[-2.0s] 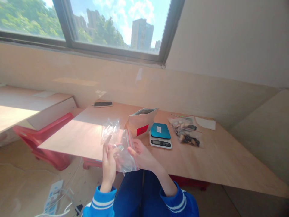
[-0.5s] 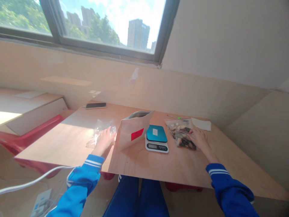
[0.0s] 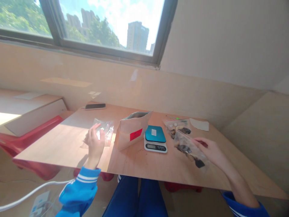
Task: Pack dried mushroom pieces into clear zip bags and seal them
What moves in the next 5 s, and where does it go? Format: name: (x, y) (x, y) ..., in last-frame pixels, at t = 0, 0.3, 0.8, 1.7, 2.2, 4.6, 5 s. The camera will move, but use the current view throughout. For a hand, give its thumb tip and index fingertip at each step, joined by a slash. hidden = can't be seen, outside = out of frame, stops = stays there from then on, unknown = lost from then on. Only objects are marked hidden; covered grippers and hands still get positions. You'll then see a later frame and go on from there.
clear zip bag for mushrooms: (190, 151) (171, 161) (142, 169) (164, 176) (145, 176) (130, 163) (128, 163)
handful of long dried mushroom pieces: hidden hidden hidden hidden hidden (135, 153) (141, 128)
left hand: (103, 131)/(102, 126) (148, 172)/(152, 172) (141, 166)/(143, 174) (133, 171)/(141, 183) (133, 165)/(130, 153) (118, 157)/(127, 149) (115, 158)/(128, 149)
right hand: (194, 140)/(191, 142) (173, 148)/(169, 150) (143, 170)/(145, 178) (173, 143)/(175, 145) (156, 148)/(159, 140) (140, 154)/(134, 150) (145, 132)/(145, 124)

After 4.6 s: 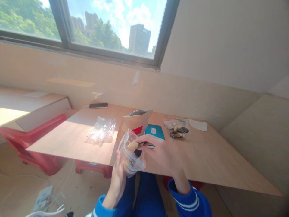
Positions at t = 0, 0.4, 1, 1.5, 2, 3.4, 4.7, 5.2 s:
clear zip bag for mushrooms: (131, 153) (130, 153) (128, 152) (127, 151) (126, 152) (131, 146) (120, 142) (126, 142)
handful of long dried mushroom pieces: (136, 145) (142, 123) (140, 112) (140, 113) (138, 108) hidden hidden hidden
handful of dried mushroom pieces: hidden hidden hidden hidden hidden (128, 151) (139, 112) hidden
left hand: (120, 150)/(128, 144) (117, 151)/(129, 144) (114, 150)/(125, 144) (113, 150)/(125, 144) (113, 149)/(125, 143) (128, 157)/(113, 138) (113, 152)/(112, 140) (119, 156)/(113, 139)
right hand: (140, 146)/(135, 142) (145, 127)/(145, 120) (141, 111)/(139, 110) (140, 111)/(138, 108) (140, 107)/(135, 101) (128, 160)/(123, 154) (141, 114)/(138, 106) (133, 144)/(130, 149)

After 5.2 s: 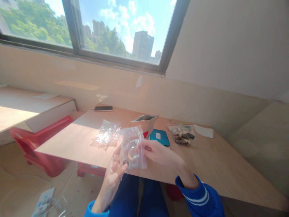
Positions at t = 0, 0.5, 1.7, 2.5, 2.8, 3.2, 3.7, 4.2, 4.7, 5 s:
clear zip bag for mushrooms: (133, 147) (132, 148) (139, 149) (109, 133) (108, 134) stops
clear zip bag for mushrooms: hidden hidden hidden (182, 134) (180, 135) (178, 143) (181, 147) (164, 185) (152, 175) (150, 166)
small dried mushroom pieces: (128, 160) (137, 155) hidden hidden hidden hidden hidden hidden hidden hidden
left hand: (126, 162)/(119, 144) (123, 160)/(117, 143) (125, 163)/(124, 146) (106, 136)/(99, 132) (102, 141)/(98, 134) (121, 151)/(122, 148) (137, 159)/(139, 156) (150, 176)/(150, 172) (147, 169)/(150, 168) (145, 161)/(143, 166)
right hand: (140, 149)/(137, 155) (142, 149)/(143, 148) (139, 126)/(139, 128) (179, 141)/(185, 135) (188, 140)/(187, 138) (179, 143)/(179, 140) (187, 143)/(184, 143) (160, 168)/(155, 170) (153, 170)/(150, 171) (151, 161)/(150, 165)

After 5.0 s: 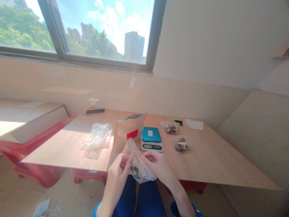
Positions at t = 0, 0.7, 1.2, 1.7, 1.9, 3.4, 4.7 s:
clear zip bag for mushrooms: (138, 163) (132, 162) (129, 161) (143, 158) (132, 163) (142, 159) (134, 167)
left hand: (132, 158)/(132, 163) (137, 160)/(135, 173) (135, 161)/(133, 173) (131, 158)/(134, 170) (132, 159)/(133, 167) (130, 161)/(137, 153) (127, 156)/(130, 160)
right hand: (139, 158)/(139, 162) (136, 160)/(139, 166) (138, 158)/(138, 163) (142, 155)/(143, 158) (132, 165)/(134, 171) (158, 144)/(156, 147) (132, 167)/(126, 149)

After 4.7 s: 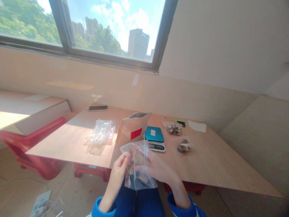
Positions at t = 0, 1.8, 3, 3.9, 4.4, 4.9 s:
clear zip bag for mushrooms: (138, 165) hidden (128, 146) (130, 150) (126, 145) (126, 144)
tan dried mushroom pieces: (140, 166) (150, 115) hidden hidden hidden hidden
right hand: (137, 166)/(131, 147) (150, 119)/(153, 111) (133, 144)/(129, 144) (137, 168)/(127, 145) (134, 157)/(129, 147) (132, 155)/(133, 151)

